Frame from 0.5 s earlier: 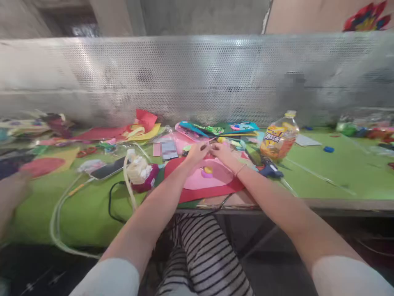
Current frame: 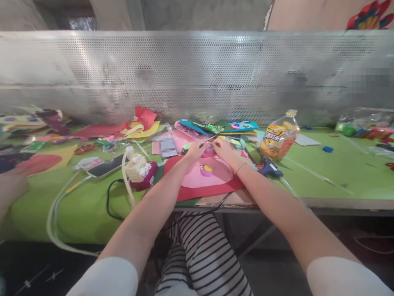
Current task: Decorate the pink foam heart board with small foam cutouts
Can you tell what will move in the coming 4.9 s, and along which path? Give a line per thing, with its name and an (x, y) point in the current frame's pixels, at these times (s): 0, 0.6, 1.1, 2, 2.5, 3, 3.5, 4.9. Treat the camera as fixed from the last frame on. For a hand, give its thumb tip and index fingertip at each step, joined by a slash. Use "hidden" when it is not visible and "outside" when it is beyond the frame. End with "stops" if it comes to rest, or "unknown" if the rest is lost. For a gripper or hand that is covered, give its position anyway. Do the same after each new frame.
left hand: (207, 145)/(204, 150) (206, 146)/(205, 151) (207, 156)/(209, 148) (207, 152)/(207, 150) (202, 152)/(205, 149) (206, 148)/(208, 146) (204, 149)/(205, 145) (208, 148)/(207, 143)
right hand: (211, 145)/(214, 148) (210, 152)/(208, 154) (212, 153)/(210, 154) (211, 151)/(211, 151) (209, 150)/(206, 148) (216, 140)/(215, 143) (220, 145)/(209, 141) (213, 145)/(210, 143)

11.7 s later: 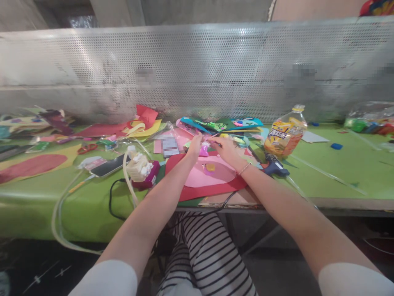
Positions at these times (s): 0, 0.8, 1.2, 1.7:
left hand: (201, 134)/(205, 137) (184, 134)/(202, 129) (184, 133)/(206, 129) (183, 134)/(201, 129)
right hand: (212, 143)/(207, 142) (198, 164)/(189, 147) (201, 157)/(196, 139) (198, 168)/(188, 151)

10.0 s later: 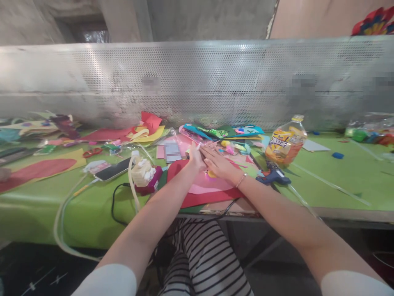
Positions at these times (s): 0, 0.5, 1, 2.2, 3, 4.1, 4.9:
left hand: (195, 142)/(214, 140) (195, 142)/(215, 141) (194, 142)/(213, 141) (195, 142)/(211, 143) (196, 140)/(210, 143) (191, 142)/(210, 141) (189, 142)/(205, 140)
right hand: (207, 159)/(201, 149) (210, 158)/(204, 147) (208, 161)/(202, 148) (217, 150)/(210, 142) (209, 156)/(207, 143) (205, 162)/(200, 149) (212, 156)/(205, 145)

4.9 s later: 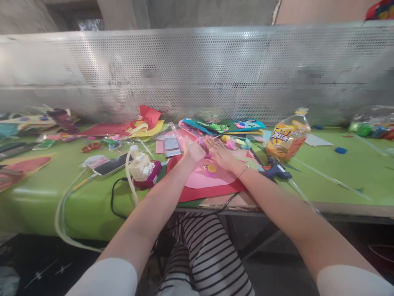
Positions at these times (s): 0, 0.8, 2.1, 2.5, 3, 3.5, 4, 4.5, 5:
small piece of purple clay: (205, 148) (207, 146) (212, 141) stops
left hand: (188, 136)/(204, 134) (206, 141)/(210, 135) (211, 140)/(208, 140) (213, 140)/(210, 140) (213, 140)/(211, 140) stops
right hand: (211, 150)/(204, 139) (211, 149)/(210, 153) (214, 141)/(215, 141) (213, 142)/(213, 140) (214, 142)/(213, 141) (215, 141)/(214, 140) (213, 142)/(214, 142) (215, 141)/(211, 138) (212, 144)/(212, 140)

